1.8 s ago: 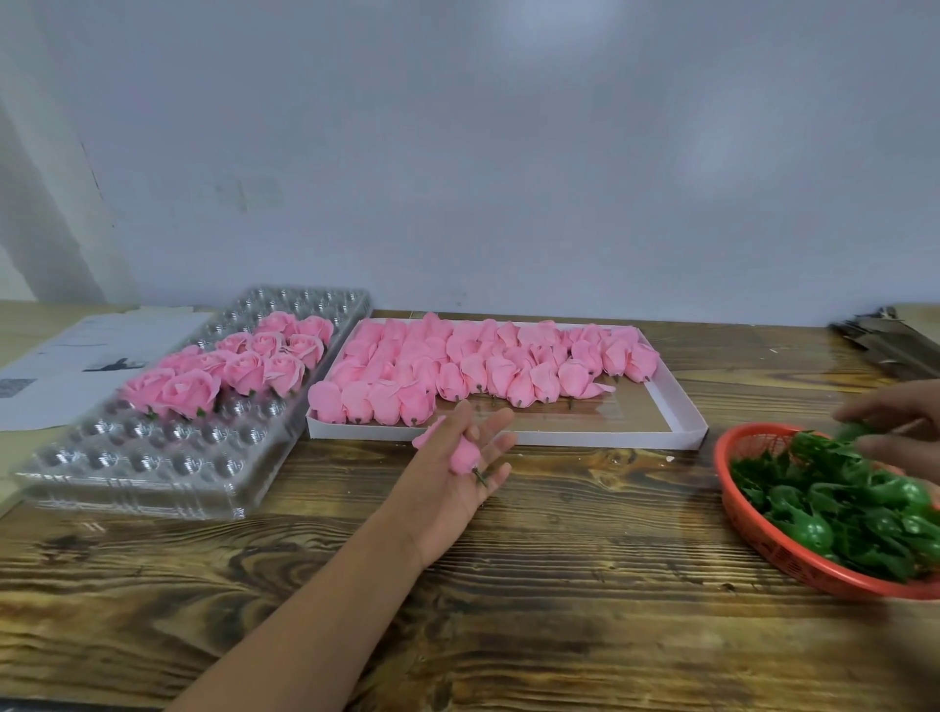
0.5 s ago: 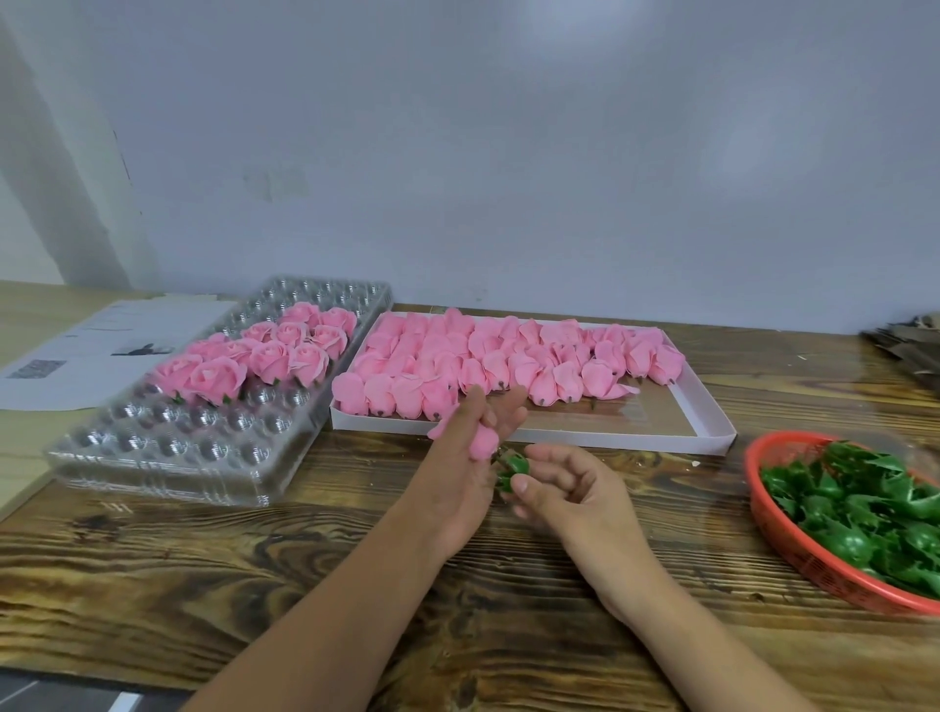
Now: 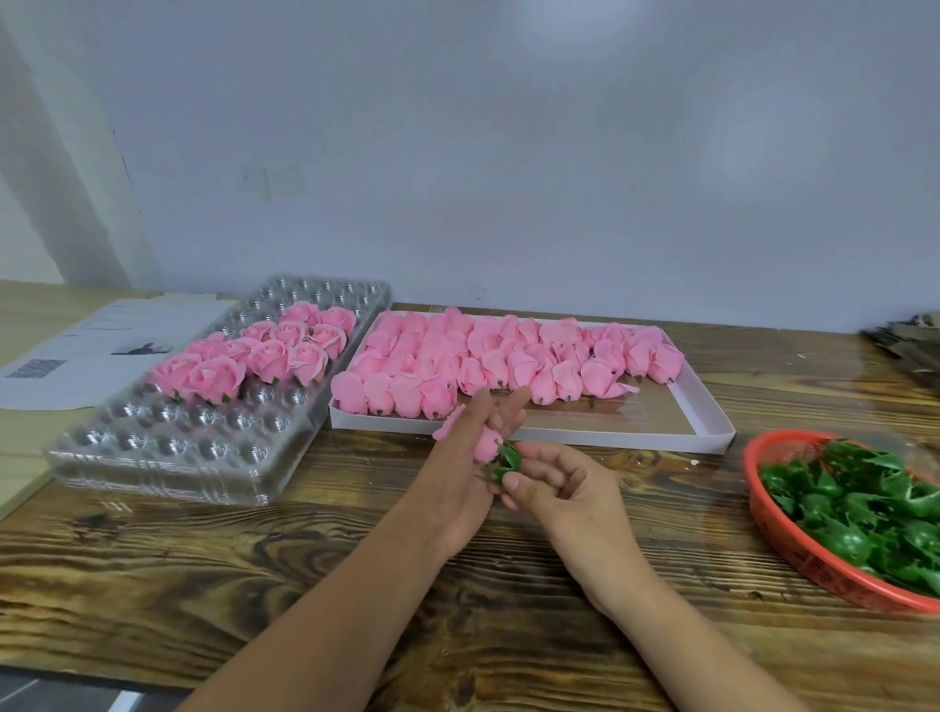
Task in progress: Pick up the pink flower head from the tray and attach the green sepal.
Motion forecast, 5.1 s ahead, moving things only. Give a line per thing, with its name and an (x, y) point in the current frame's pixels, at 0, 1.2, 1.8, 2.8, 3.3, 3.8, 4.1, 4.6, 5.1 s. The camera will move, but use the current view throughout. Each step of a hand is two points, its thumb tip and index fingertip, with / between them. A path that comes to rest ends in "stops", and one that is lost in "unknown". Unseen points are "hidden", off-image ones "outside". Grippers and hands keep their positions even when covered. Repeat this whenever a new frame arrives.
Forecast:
pink rose head: (482, 440) (479, 441) (480, 439) (485, 440) (491, 441) (491, 439) (500, 447) (501, 441) (507, 455)
left hand: (486, 387)/(519, 403) (482, 393)/(504, 426) (473, 390)/(502, 413) (484, 389)/(523, 407) (488, 387)/(528, 405) (486, 383)/(531, 405) (510, 396)/(543, 420) (497, 387)/(545, 406) (520, 398)/(557, 422)
right hand: (504, 483)/(506, 453) (494, 481)/(495, 425) (495, 480)/(501, 433) (503, 476)/(504, 443) (516, 471)/(503, 471) (518, 475)/(508, 468) (524, 479)/(513, 488) (528, 476)/(528, 512) (531, 481)/(529, 513)

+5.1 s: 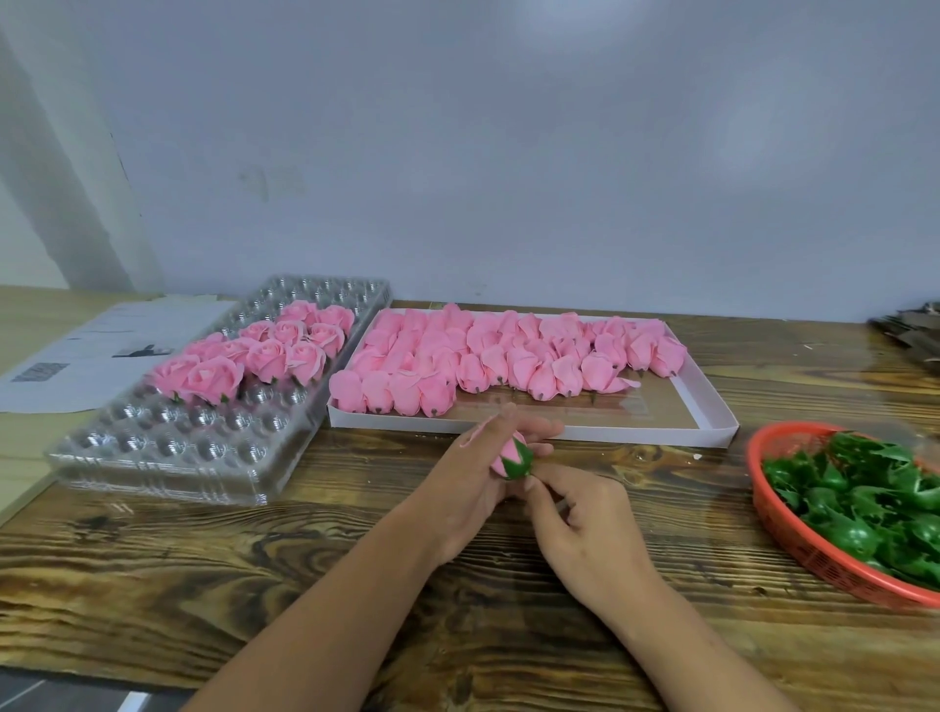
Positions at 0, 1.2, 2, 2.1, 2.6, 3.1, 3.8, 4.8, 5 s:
pink rose head: (504, 452) (499, 443) (499, 443) (498, 443) (497, 442) (505, 459) (495, 460) (555, 425) (548, 428)
green sepal: (517, 461) (521, 463) (527, 474) (526, 475) (527, 473) (524, 465) (518, 478) (545, 453) (540, 458)
left hand: (516, 394)/(553, 418) (524, 410)/(534, 418) (538, 439)/(539, 421) (537, 437)/(537, 420) (538, 438)/(536, 423) (516, 412)/(530, 411) (521, 426)/(521, 464) (551, 438)/(537, 406) (538, 444)/(540, 434)
right hand: (529, 478)/(528, 510) (537, 478)/(549, 518) (542, 483)/(535, 520) (537, 481)/(532, 514) (531, 481)/(541, 516) (540, 476)/(527, 491) (531, 489)/(534, 523) (549, 451)/(540, 424) (540, 460)/(527, 433)

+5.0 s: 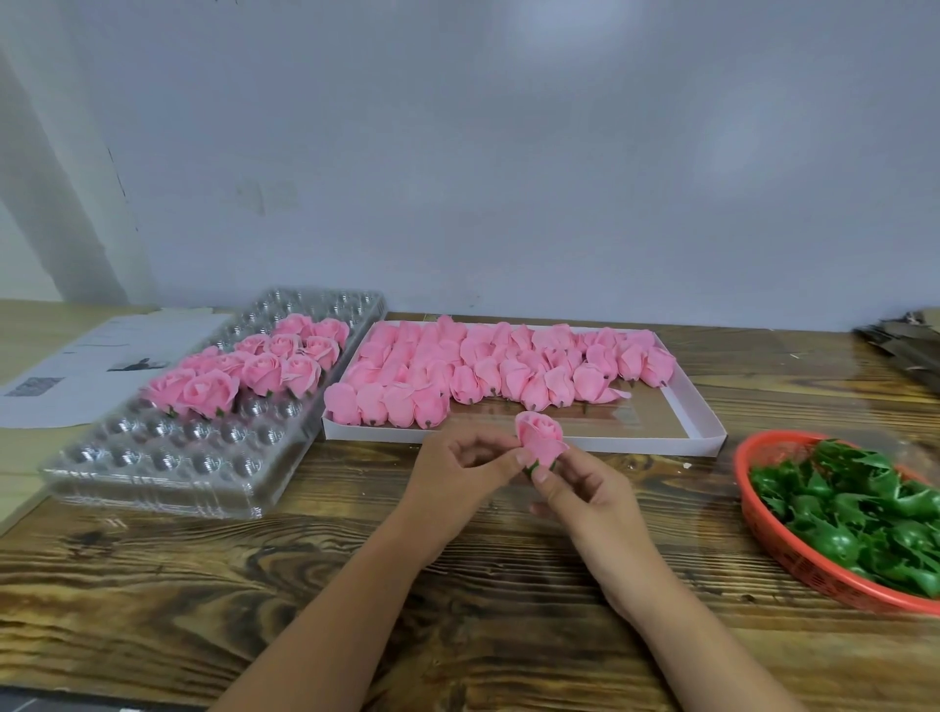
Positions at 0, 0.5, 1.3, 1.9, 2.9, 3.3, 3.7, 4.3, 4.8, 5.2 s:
pink rose head: (539, 439) (524, 461) (517, 470) (517, 480) (533, 458) (536, 464) (523, 457) (290, 384) (240, 386) (243, 391)
green sepal: (532, 468) (527, 487) hidden hidden hidden hidden hidden hidden hidden hidden
left hand: (529, 455)/(531, 444) (519, 426)/(522, 409) (548, 454)/(540, 395) (560, 491)/(560, 433) (572, 504)/(535, 400) (563, 505)/(539, 428) (534, 486)/(529, 428) (315, 403)/(291, 359) (261, 407)/(236, 371) (260, 408)/(234, 375)
right hand: (532, 470)/(519, 444) (507, 492)/(506, 454) (504, 500)/(510, 461) (513, 502)/(513, 476) (519, 492)/(527, 451) (523, 494)/(544, 471) (515, 498)/(540, 465) (522, 492)/(554, 440) (538, 493)/(556, 440) (544, 495)/(556, 443)

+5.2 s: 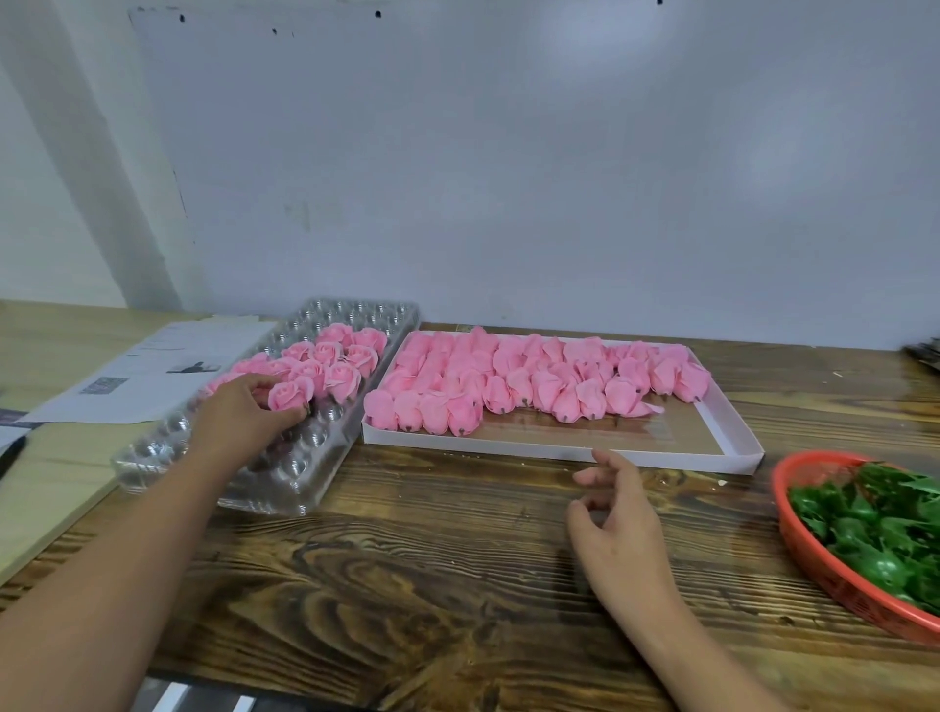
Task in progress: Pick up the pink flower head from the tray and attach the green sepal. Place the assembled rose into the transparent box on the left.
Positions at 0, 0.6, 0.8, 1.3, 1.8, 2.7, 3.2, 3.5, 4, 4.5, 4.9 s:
pink rose head: (623, 396) (623, 396) (623, 396) (623, 396) (623, 396) (623, 396) (611, 389) (610, 388) (622, 394) (606, 404) (563, 452)
left hand: (304, 411)/(281, 380) (305, 409)/(287, 380) (307, 410)/(286, 380) (401, 416)/(405, 401) (482, 477)/(485, 481) (481, 472)/(483, 477) (481, 475)/(485, 479) (481, 474)/(484, 477) (478, 470)/(482, 478) (500, 460)/(504, 466) (551, 455)/(562, 449)
right hand: (575, 506)/(588, 454) (574, 503)/(585, 455) (576, 503)/(584, 455) (587, 493)/(583, 458) (667, 432)/(668, 447) (633, 397)/(633, 409) (616, 394)/(628, 408) (618, 389)/(631, 404) (612, 405)/(626, 411) (602, 422)/(611, 425) (561, 471)/(556, 454)

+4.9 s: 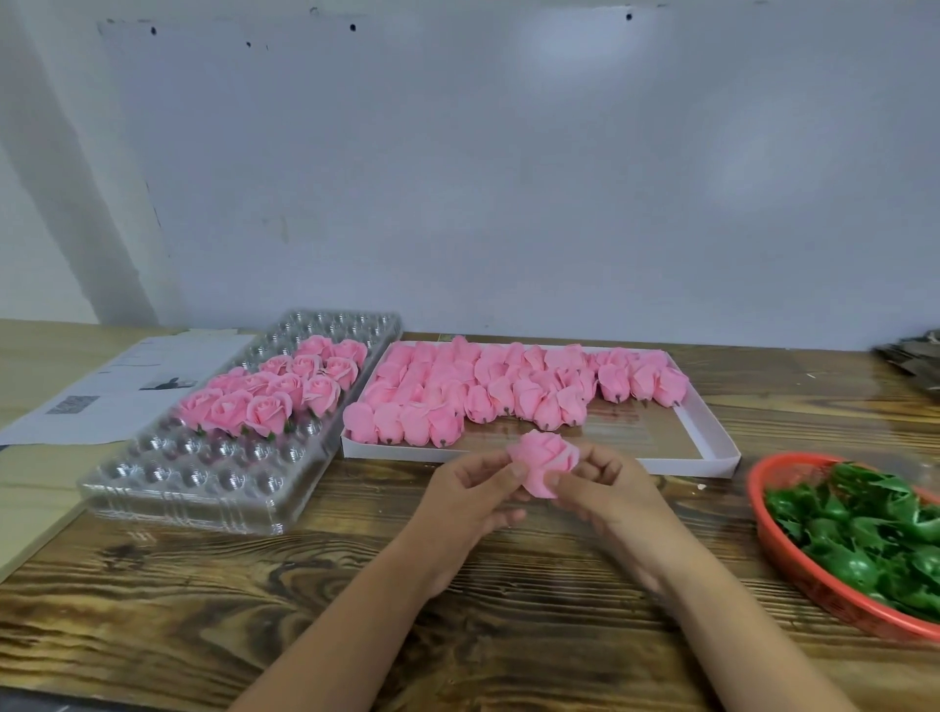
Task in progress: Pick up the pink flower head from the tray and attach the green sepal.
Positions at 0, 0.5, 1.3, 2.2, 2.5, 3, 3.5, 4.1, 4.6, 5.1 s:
pink rose head: (542, 462) (533, 460) (542, 477) (544, 517) (525, 483) (517, 476) (520, 475) (491, 486) stops
left hand: (531, 466)/(543, 459) (531, 479)/(525, 461) (542, 489)/(543, 460) (566, 543)/(572, 494) (547, 500)/(551, 470) (536, 492)/(540, 472) (560, 508)/(563, 484) (545, 470)/(558, 471) (543, 472)/(561, 487) (531, 458)/(550, 474)
right hand: (542, 482)/(536, 464) (521, 491)/(510, 456) (528, 501)/(513, 474) (525, 567)/(540, 432) (519, 528)/(540, 437) (520, 502)/(527, 470) (518, 508)/(509, 469) (498, 532)/(484, 500) (496, 522)/(489, 534) (484, 532)/(490, 512)

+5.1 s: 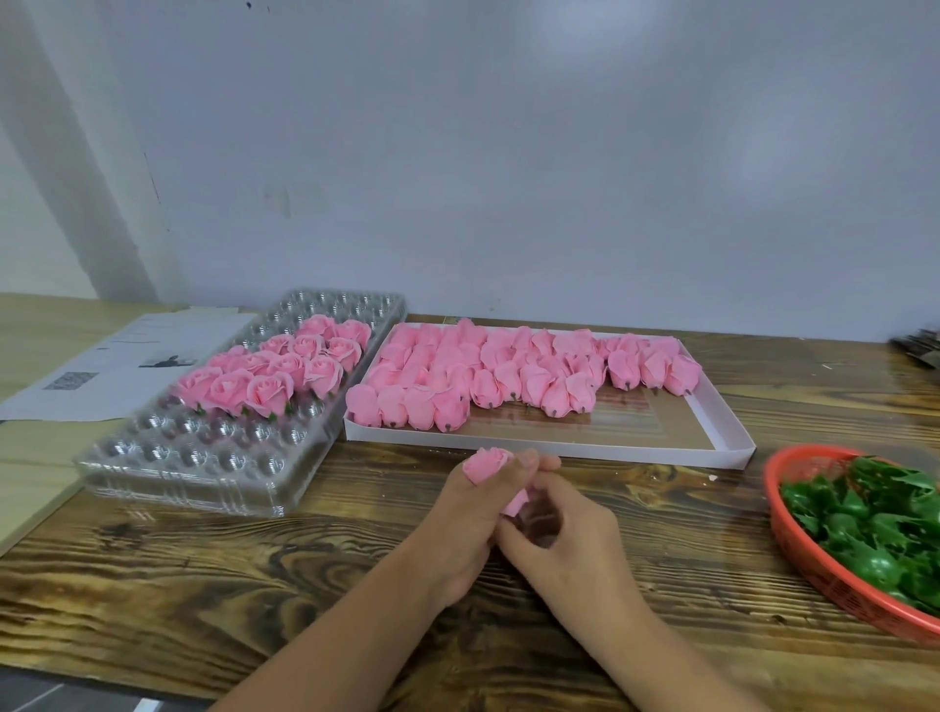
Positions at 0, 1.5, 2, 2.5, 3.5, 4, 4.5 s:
pink rose head: (493, 476) (517, 480) (528, 493) (532, 493) (528, 486) stops
left hand: (541, 446)/(560, 462) (551, 496)/(549, 469) (546, 506)/(546, 471) (545, 500)/(545, 469) (532, 487)/(537, 462) stops
right hand: (490, 520)/(496, 499) (530, 484)/(512, 473) (534, 489)/(528, 500) (540, 474)/(520, 490) (610, 471)/(599, 481) (803, 527)/(782, 510) (801, 536)/(806, 539)

